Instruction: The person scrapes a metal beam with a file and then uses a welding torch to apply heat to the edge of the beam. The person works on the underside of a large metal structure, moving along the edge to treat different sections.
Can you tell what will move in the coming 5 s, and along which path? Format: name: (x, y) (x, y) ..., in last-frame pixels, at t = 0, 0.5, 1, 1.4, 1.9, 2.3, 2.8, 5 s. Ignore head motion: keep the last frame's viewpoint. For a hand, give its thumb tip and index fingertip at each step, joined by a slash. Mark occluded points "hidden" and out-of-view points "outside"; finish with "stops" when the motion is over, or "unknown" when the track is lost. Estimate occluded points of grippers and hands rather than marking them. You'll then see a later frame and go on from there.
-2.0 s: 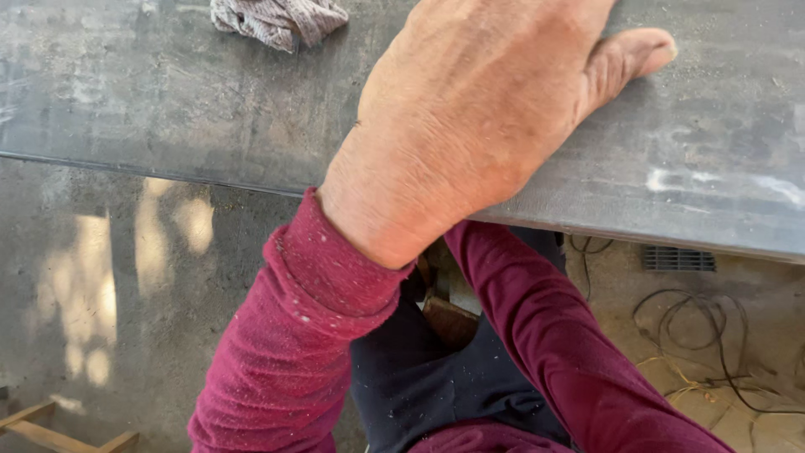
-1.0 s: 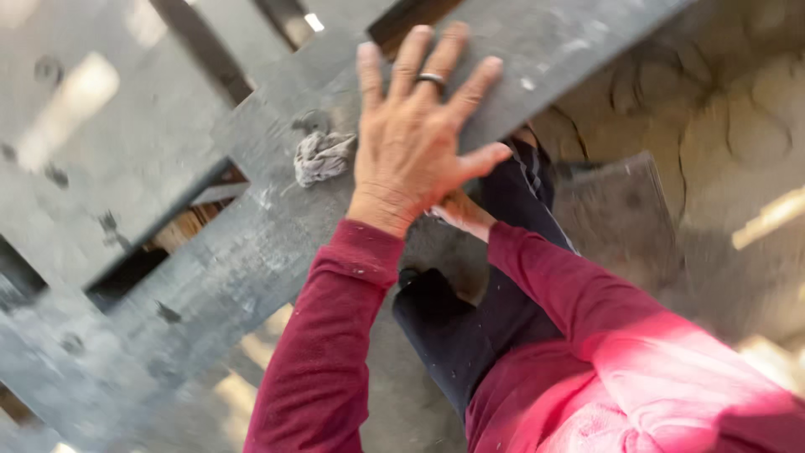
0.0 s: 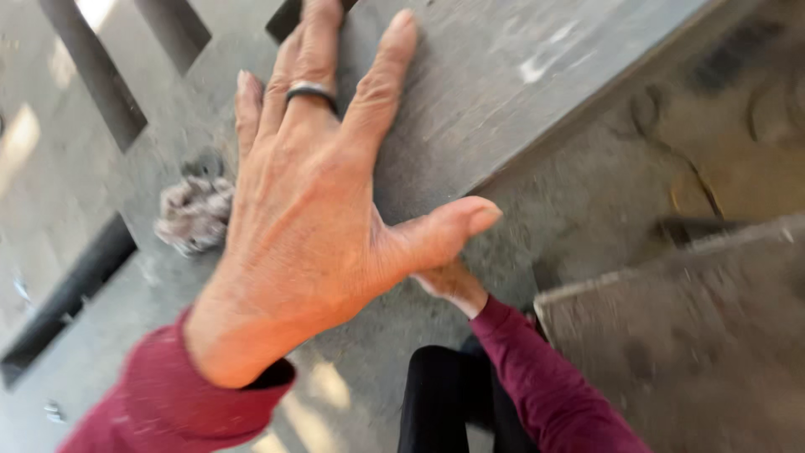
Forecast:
long flat metal file: (416, 255) (409, 254) (400, 253) (416, 256) (401, 270) (425, 262) (415, 261) hidden
left hand: (483, 224)/(398, 18) (461, 250)/(426, 113) (460, 290)/(463, 260) (408, 316)/(351, 402) (331, 316)/(243, 402) (331, 327)/(265, 434) (329, 336)/outside unknown
right hand: (402, 259)/(398, 237) (409, 267)/(399, 265) (399, 271)/(384, 260) (429, 285)/(407, 261) (405, 288)/(394, 272) (430, 284)/(422, 260) (419, 280)/(403, 265) (345, 239)/(334, 236)

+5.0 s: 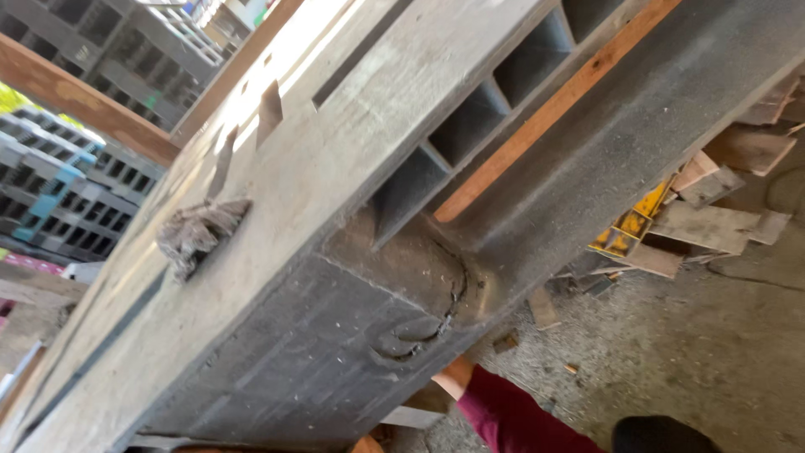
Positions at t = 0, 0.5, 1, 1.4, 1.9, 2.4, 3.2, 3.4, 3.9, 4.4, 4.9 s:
long flat metal file: hidden hidden hidden hidden hidden hidden hidden hidden hidden (505, 299) (493, 314)
right hand: (380, 336)/(371, 333) (380, 334)/(372, 332) (391, 318)/(385, 315) (408, 276)/(404, 275) (407, 276)/(405, 276) (407, 272)/(405, 273) (407, 270)/(406, 272) (405, 272)/(405, 273) (417, 276)/(416, 274) (480, 300)/(502, 304) (473, 312)/(481, 307)

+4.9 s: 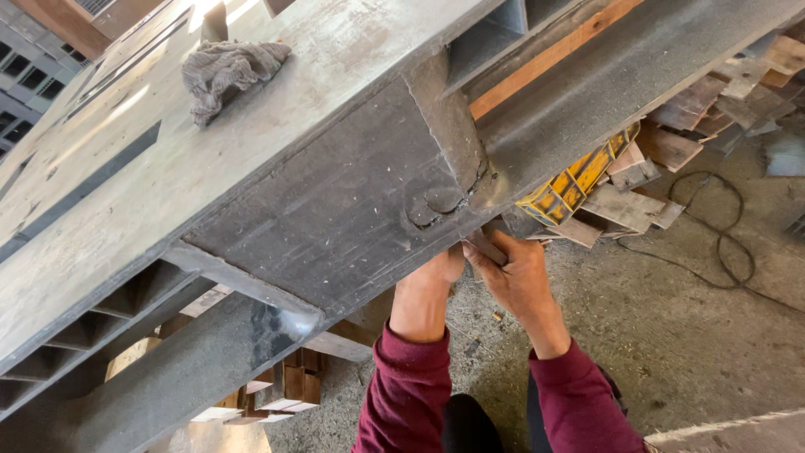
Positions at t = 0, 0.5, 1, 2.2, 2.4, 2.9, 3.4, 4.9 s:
left hand: (445, 196)/(448, 177) (432, 223)/(445, 204) (443, 247)/(446, 234) (395, 306)/(381, 313) (363, 305)/(356, 281) (324, 315)/(329, 254) (329, 311)/(334, 256) (349, 293)/(326, 265)
right hand: (468, 244)/(474, 241) (468, 247)/(467, 243) (426, 239)/(422, 222) (412, 216)/(412, 204) (415, 217)/(414, 205) stops

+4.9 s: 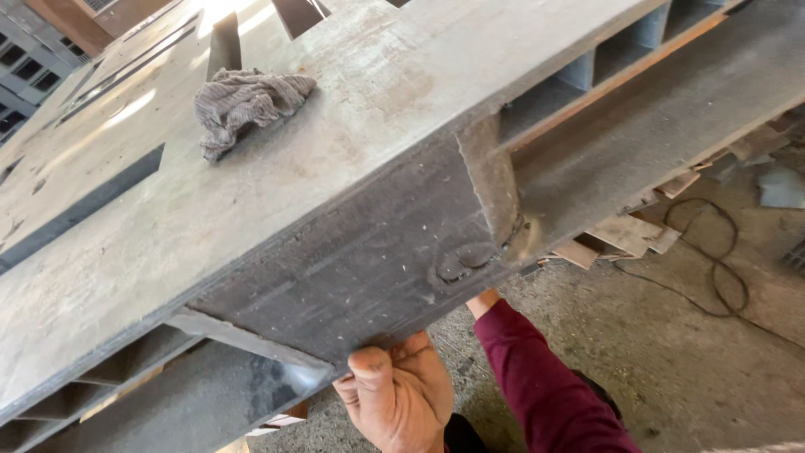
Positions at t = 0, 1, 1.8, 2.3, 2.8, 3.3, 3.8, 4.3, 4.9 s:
long flat metal file: hidden hidden hidden hidden hidden outside outside (780, 441) hidden
left hand: (362, 367)/(334, 327) (390, 354)/(371, 307) (389, 358)/(357, 310) (393, 362)/(361, 310) (388, 384)/(369, 364) (688, 443)/outside outside unknown
right hand: (424, 244)/(420, 232) (423, 247)/(420, 232) (425, 254)/(421, 235) (422, 246)/(419, 226) (434, 318)/(432, 311) (549, 327)/(543, 330) (589, 342)/(560, 347) (562, 416)/(544, 425) outside

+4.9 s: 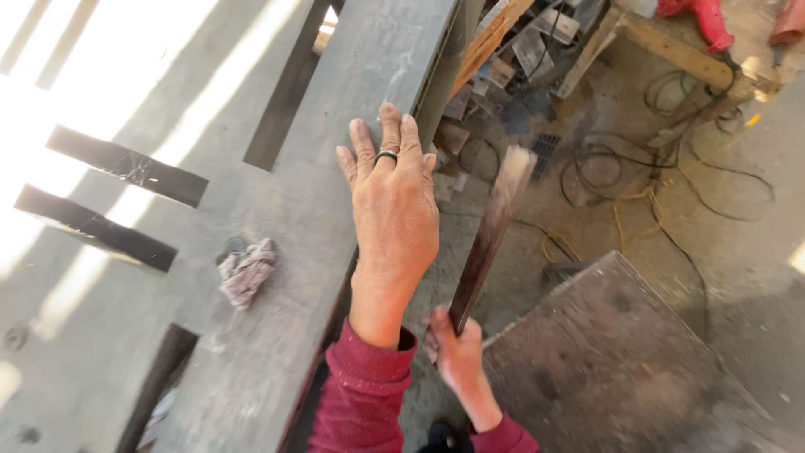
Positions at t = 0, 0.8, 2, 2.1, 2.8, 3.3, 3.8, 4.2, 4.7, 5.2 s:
long flat metal file: (487, 245) outside outside outside outside hidden hidden hidden hidden hidden
soldering iron with green handle: hidden hidden outside outside outside (669, 20) (521, 205) (514, 212) (508, 213) (511, 203)
left hand: (428, 158)/(405, 116) (419, 279)/(384, 224) outside outside (616, 65)/(583, 54) (599, 114)/(578, 104) (557, 233)/(549, 215) (551, 225)/(539, 208) (543, 229)/(528, 216) (335, 384)/(320, 397)
right hand: (440, 313)/(432, 324) (440, 382)/(455, 334) outside outside outside (670, 89)/(625, 75) (580, 233)/(545, 223) (568, 234)/(533, 227) (556, 232)/(523, 231) (553, 220)/(516, 216)

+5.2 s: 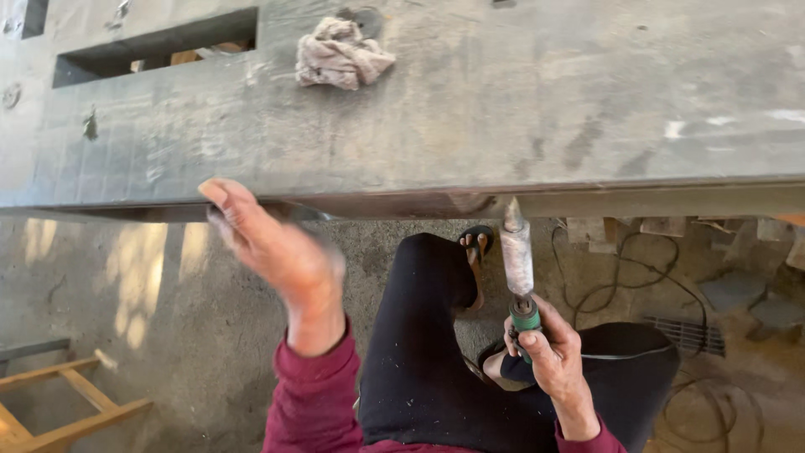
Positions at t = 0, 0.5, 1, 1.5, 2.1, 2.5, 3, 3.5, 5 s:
left hand: (241, 208)/(227, 198) (222, 178)/(183, 163) (290, 229)/(259, 210) (401, 226)/(442, 191) (395, 209)/(433, 160) (395, 220)/(442, 194) (397, 262)/(350, 237) (412, 221)/(388, 166) (401, 215)/(377, 167)
right hand: (526, 336)/(518, 292) (527, 336)/(515, 293) (534, 332)/(521, 288) (537, 329)/(526, 284) (550, 329)/(530, 294) (548, 329)/(528, 295) (542, 330)/(526, 292) stops

